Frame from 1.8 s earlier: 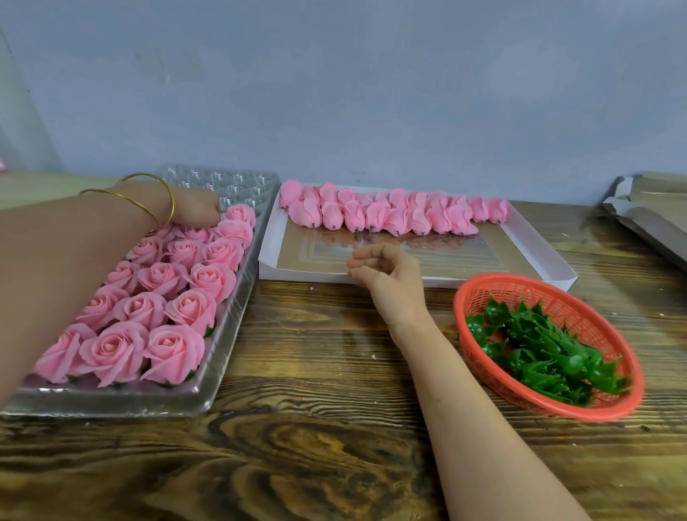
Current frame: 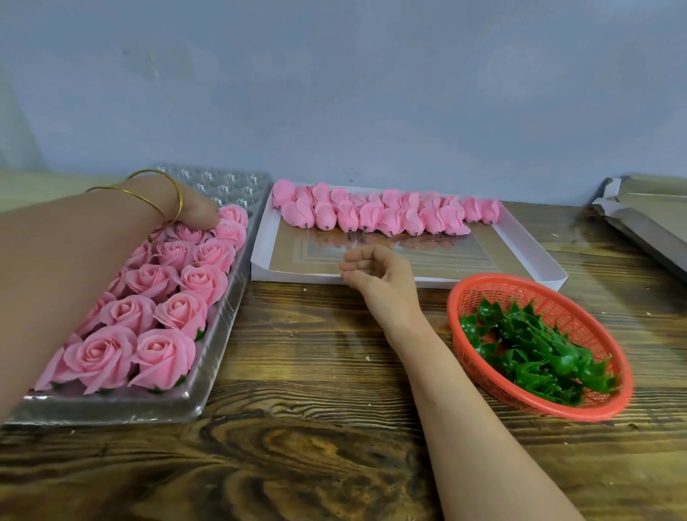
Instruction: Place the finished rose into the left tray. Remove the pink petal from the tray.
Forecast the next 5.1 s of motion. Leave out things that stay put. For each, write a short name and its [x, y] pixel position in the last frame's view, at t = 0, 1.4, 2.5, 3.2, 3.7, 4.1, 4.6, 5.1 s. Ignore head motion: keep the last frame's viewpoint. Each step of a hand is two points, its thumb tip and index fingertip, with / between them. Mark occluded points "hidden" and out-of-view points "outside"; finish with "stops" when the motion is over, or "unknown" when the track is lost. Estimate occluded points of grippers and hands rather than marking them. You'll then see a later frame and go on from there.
pink petal bud: [452, 219] [452, 219] [452, 219] [449, 216] [450, 215] [453, 212] [444, 166] [347, 184]
left hand: [209, 223]/[204, 225] [341, 236]/[346, 243] [327, 236]/[333, 246] [331, 238]/[336, 249] [330, 239]/[336, 249] [329, 238]/[335, 248] [330, 242]/[335, 251] [326, 226]/[333, 229]
right hand: [349, 277]/[346, 261] [393, 242]/[386, 229] [455, 207]/[459, 213] [443, 216]/[466, 212] [454, 226]/[458, 220] [458, 223]/[471, 213] [457, 167]/[463, 174] [356, 211]/[362, 210]

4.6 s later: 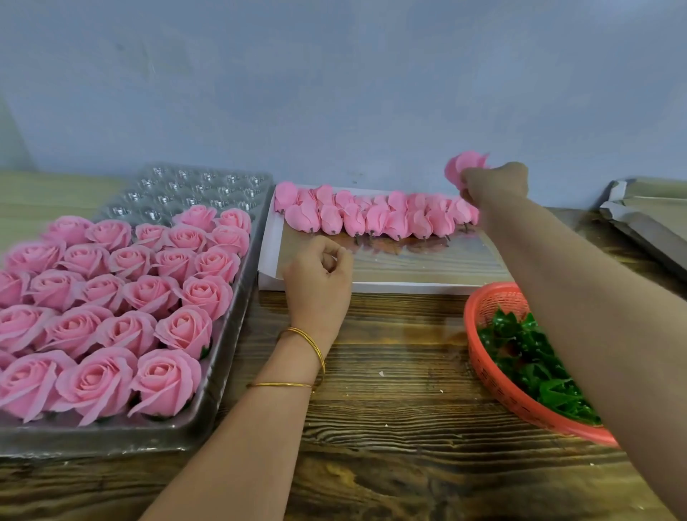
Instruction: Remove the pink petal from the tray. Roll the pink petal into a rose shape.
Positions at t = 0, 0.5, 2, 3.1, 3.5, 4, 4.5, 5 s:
pink petal bud: [465, 172] [371, 193] [352, 255] [346, 253] [349, 255] [346, 253] stops
left hand: [340, 250]/[345, 260] [337, 233]/[344, 236] [384, 254]/[375, 254] [372, 246]/[355, 244] [383, 242]/[367, 246] [385, 246]/[375, 249] [383, 249]/[378, 249] [378, 237]/[380, 241]
right hand: [469, 171]/[476, 178] [367, 218]/[374, 217] [370, 246]/[366, 250] [367, 287]/[353, 258] [336, 294]/[344, 252] [334, 291]/[336, 250] [337, 290]/[335, 252] [332, 293]/[334, 253]

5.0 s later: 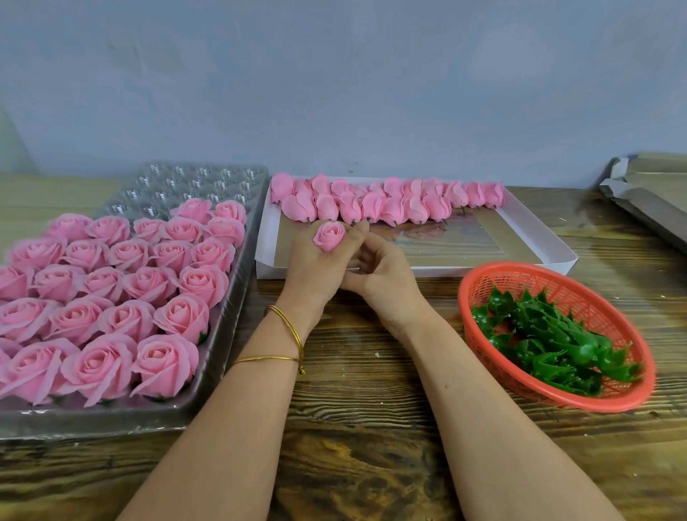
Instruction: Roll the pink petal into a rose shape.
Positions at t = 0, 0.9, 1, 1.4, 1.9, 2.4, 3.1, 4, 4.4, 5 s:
left hand: [369, 221]/[370, 224] [363, 221]/[370, 228] [370, 225]/[371, 226] [368, 232]/[364, 236] [365, 229]/[359, 248] [370, 229]/[356, 253] [366, 221]/[347, 240] [357, 217]/[362, 241] [361, 221]/[362, 238] [352, 210]/[361, 242]
right hand: [327, 278]/[327, 239] [323, 277]/[325, 243] [326, 273]/[328, 231] [331, 274]/[326, 242] [345, 231]/[351, 236] [330, 244]/[347, 234] [335, 273]/[331, 240] [327, 278]/[324, 243] [329, 272]/[326, 242] [327, 274]/[329, 247]

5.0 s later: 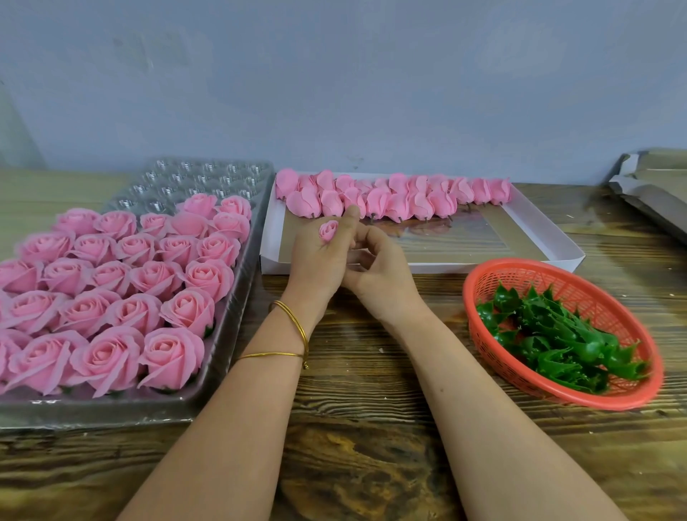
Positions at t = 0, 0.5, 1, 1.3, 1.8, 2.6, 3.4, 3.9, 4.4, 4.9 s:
pink petal bud: [328, 230] [330, 233] [333, 230] [330, 233] [330, 229] [329, 231] [340, 240] [328, 232] stops
left hand: [357, 206]/[366, 237] [364, 215]/[366, 236] [360, 208]/[371, 238] [368, 215]/[376, 231] [353, 202]/[363, 234] [348, 216]/[339, 241] [368, 229]/[368, 240] [351, 211]/[345, 244] [364, 209]/[373, 229] [367, 215]/[371, 231]
right hand: [331, 269]/[333, 243] [336, 267]/[327, 230] [335, 265]/[337, 240] [336, 265]/[328, 233] [333, 269]/[336, 245] [355, 226]/[350, 227] [336, 238]/[344, 230] [361, 247]/[352, 233] [338, 266]/[339, 241] [333, 264]/[327, 233]

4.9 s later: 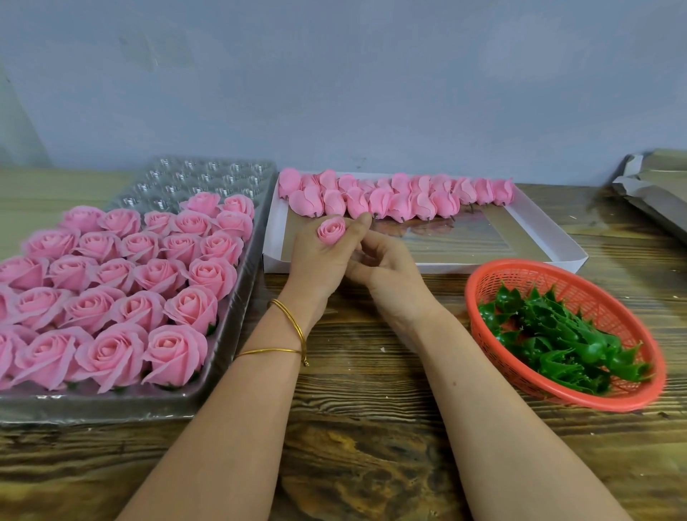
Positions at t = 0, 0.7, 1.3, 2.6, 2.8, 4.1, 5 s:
pink petal bud: [332, 230] [333, 227] [332, 227] [341, 235] [342, 242] [336, 228] [329, 230]
left hand: [370, 215]/[374, 231] [373, 213]/[376, 225] [373, 216]/[378, 215] [364, 229]/[357, 239] [373, 229]/[374, 236] [371, 210]/[377, 223] [368, 209]/[365, 244]
right hand: [336, 263]/[329, 232] [335, 262]/[329, 241] [335, 267]/[334, 243] [358, 224]/[349, 227] [344, 229]/[346, 228] [334, 267]/[334, 238] [335, 265]/[330, 239]

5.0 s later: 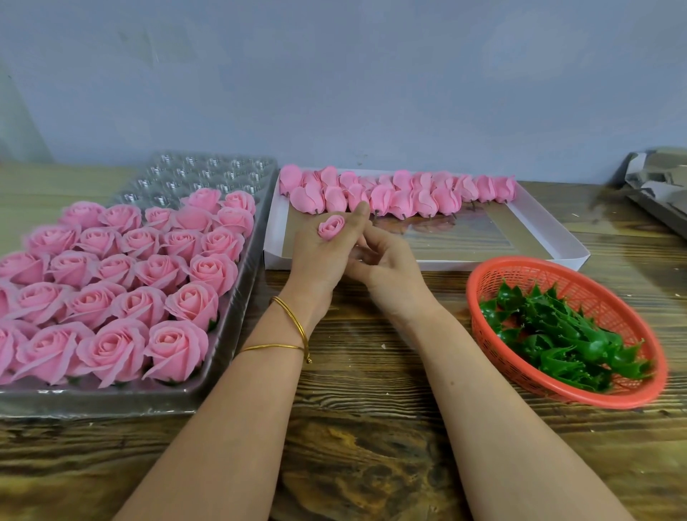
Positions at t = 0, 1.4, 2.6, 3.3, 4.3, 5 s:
pink petal bud: [331, 227] [327, 225] [328, 222] [327, 221] [313, 221] [310, 220]
left hand: [370, 205]/[367, 240] [353, 195]/[360, 228] [359, 199]/[361, 231] [351, 196]/[362, 222] [332, 193]/[339, 225] [326, 192]/[332, 223]
right hand: [336, 262]/[331, 236] [332, 264]/[342, 239] [335, 257]/[337, 245] [332, 259]/[336, 237] [402, 207]/[400, 195] [505, 274]/[508, 271]

